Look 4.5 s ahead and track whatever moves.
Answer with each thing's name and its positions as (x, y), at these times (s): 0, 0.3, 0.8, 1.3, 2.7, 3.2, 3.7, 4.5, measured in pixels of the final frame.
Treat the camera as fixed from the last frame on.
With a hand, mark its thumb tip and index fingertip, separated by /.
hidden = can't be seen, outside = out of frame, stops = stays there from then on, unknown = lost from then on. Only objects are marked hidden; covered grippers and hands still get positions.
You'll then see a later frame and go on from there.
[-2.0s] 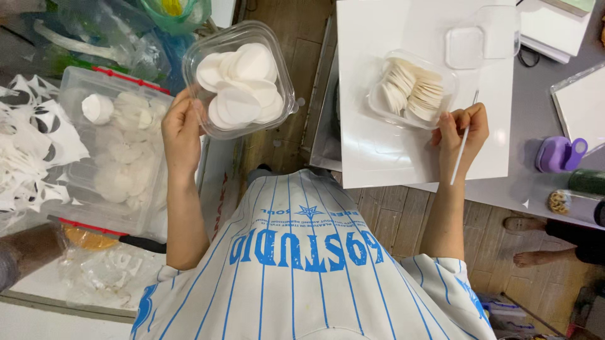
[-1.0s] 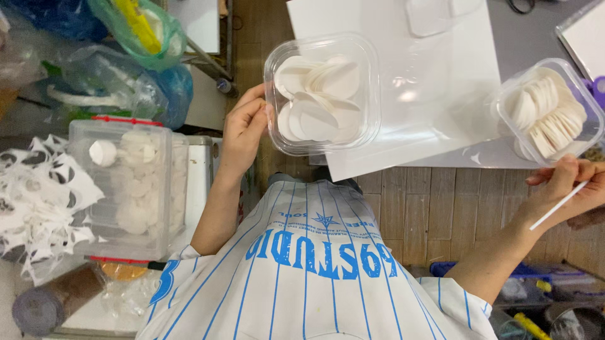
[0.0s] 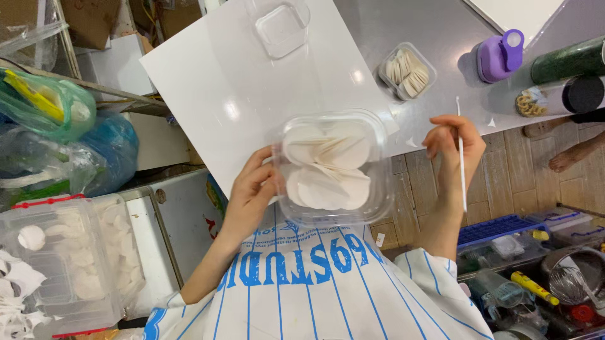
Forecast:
thin white brush: (461, 159) (457, 193) (472, 218) (491, 157) hidden hidden (372, 166) (323, 130)
clear container of loose white discs: (333, 168) (372, 180) (390, 195) (387, 146) hidden hidden hidden hidden
clear container of stacked white discs: (336, 174) (374, 187) (392, 201) (390, 152) hidden hidden hidden hidden
left hand: (277, 179)/(284, 187) (328, 182)/(337, 177) (342, 186)/(335, 191) (284, 177)/(292, 182) (195, 156)/(196, 162) (111, 224)/(122, 225) (131, 232)/(131, 229) (200, 181)/(190, 179)
right hand: (438, 129)/(433, 122) (426, 168)/(425, 142) (439, 183)/(432, 160) (435, 120)/(426, 96) unknown

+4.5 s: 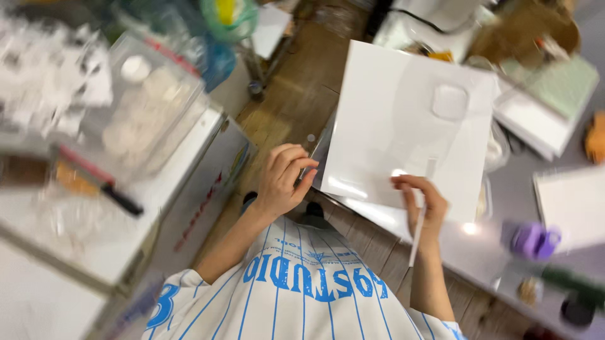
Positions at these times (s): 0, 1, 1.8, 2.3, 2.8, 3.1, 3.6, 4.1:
thin white brush: (422, 215) outside outside outside outside hidden hidden hidden
left hand: (314, 173)/(312, 167) outside outside outside outside outside outside outside
right hand: (400, 187)/(397, 182) outside outside outside outside outside (412, 334)/(416, 322) (355, 334)/(361, 326)

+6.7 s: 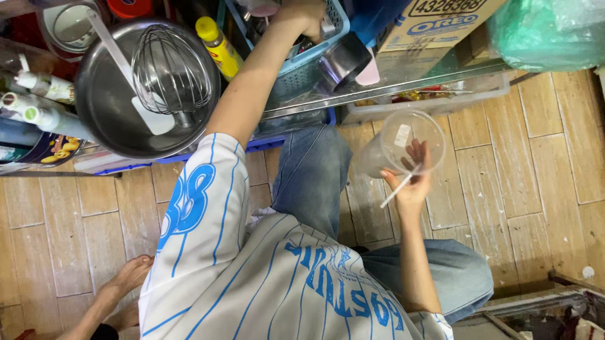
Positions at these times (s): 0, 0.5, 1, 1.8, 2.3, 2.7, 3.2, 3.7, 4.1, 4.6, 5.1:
thin white brush: (401, 186) (357, 139) (366, 131) (410, 137) (374, 104) (406, 155) (489, 248) outside hidden hidden hidden
metal ring cutter: hidden hidden hidden hidden (318, 88) (345, 120) (477, 200) outside hidden hidden hidden
clear plastic cup: (405, 146) (353, 98) (368, 85) (429, 92) (377, 57) (371, 79) (371, 79) (371, 79) (371, 79) hidden hidden
light blue plastic basket: (291, 42) (290, 38) (289, 33) (281, 23) (302, 46) (302, 46) (302, 46) (302, 46) (302, 46) hidden hidden
right hand: (378, 171)/(423, 139) (336, 126)/(371, 88) (347, 118)/(386, 81) (385, 123)/(438, 88) (353, 95)/(409, 57) (393, 136)/(429, 111) (475, 213)/(462, 197) outside unknown

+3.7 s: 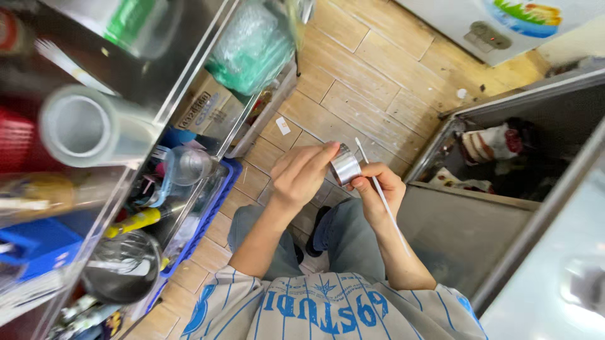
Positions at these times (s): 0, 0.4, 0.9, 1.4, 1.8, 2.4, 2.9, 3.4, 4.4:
thin white brush: (382, 195) (555, 240) (604, 221) outside outside outside (521, 277) outside hidden
metal ring cutter: (344, 164) (485, 190) (591, 162) outside outside outside outside stops
left hand: (327, 151)/(335, 142) (448, 166)/(468, 152) (586, 136)/outside outside outside outside outside outside outside
right hand: (358, 177)/(357, 176) (488, 228)/(487, 200) (551, 181)/(550, 172) outside outside outside (555, 313)/(556, 326) outside outside

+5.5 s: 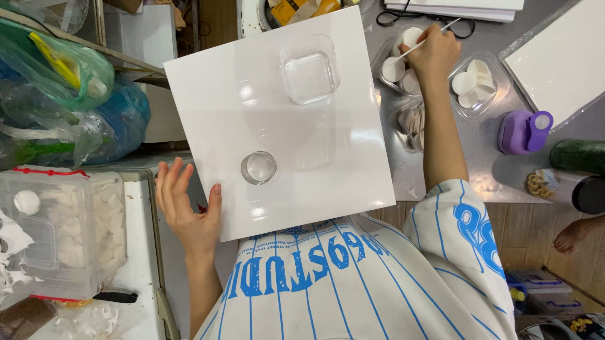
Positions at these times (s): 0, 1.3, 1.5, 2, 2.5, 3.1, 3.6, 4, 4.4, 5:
thin white brush: (425, 41) (490, 109) (489, 104) (489, 89) (451, 78) (485, 120) (360, 170) (337, 165) (320, 159) (309, 158)
clear container of loose white discs: (475, 84) (485, 87) (484, 82) (488, 63) (424, 57) (407, 56) stops
stack of white discs: (412, 41) (218, 115) (219, 117) (223, 102) (226, 104) (232, 105) (233, 108) (222, 117) stops
single thin white disc: hidden hidden hidden hidden hidden hidden hidden (223, 116) (271, 163) (265, 156)
left hand: (218, 185)/(191, 169) (209, 119)/(208, 103) (214, 118)/(210, 95) (236, 116)/(224, 89) (243, 124)/(224, 87) (248, 129)/(226, 85) (246, 123)/(228, 88) (248, 130)/(218, 96) (273, 170)/(255, 145) (256, 153)/(248, 154)
right hand: (399, 45)/(422, 38) (477, 103)/(508, 100) (485, 96)/(504, 96) (486, 83)/(509, 85) (445, 74)/(462, 69) (483, 94)/(484, 90) (344, 158)/(334, 144) (310, 151)/(313, 145) (282, 147)/(310, 147) (278, 146)/(301, 150)

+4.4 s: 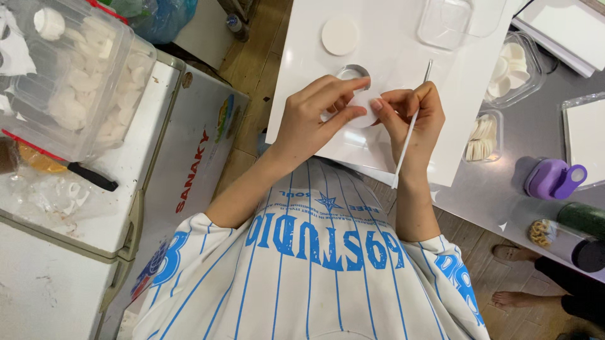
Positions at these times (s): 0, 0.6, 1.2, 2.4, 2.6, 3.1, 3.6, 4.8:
thin white brush: (412, 125) (394, 121) (391, 119) (389, 117) (388, 116) (379, 112) (389, 109) outside
single thin white disc: (363, 108) (349, 100) (347, 101) (348, 101) (349, 106) (348, 114) (355, 93) (306, 56)
left hand: (366, 114)/(367, 78) (342, 93)/(331, 91) (340, 93)/(326, 93) (340, 96)/(329, 95) (347, 107)/(339, 101) (350, 104)/(342, 97) (350, 104)/(342, 98) (328, 65)/(321, 31)
right hand: (377, 97)/(409, 108) (367, 96)/(391, 109) (362, 94)/(389, 107) (360, 94)/(386, 106) (359, 94)/(386, 105) (366, 105)/(371, 107) (380, 105)/(386, 106) outside

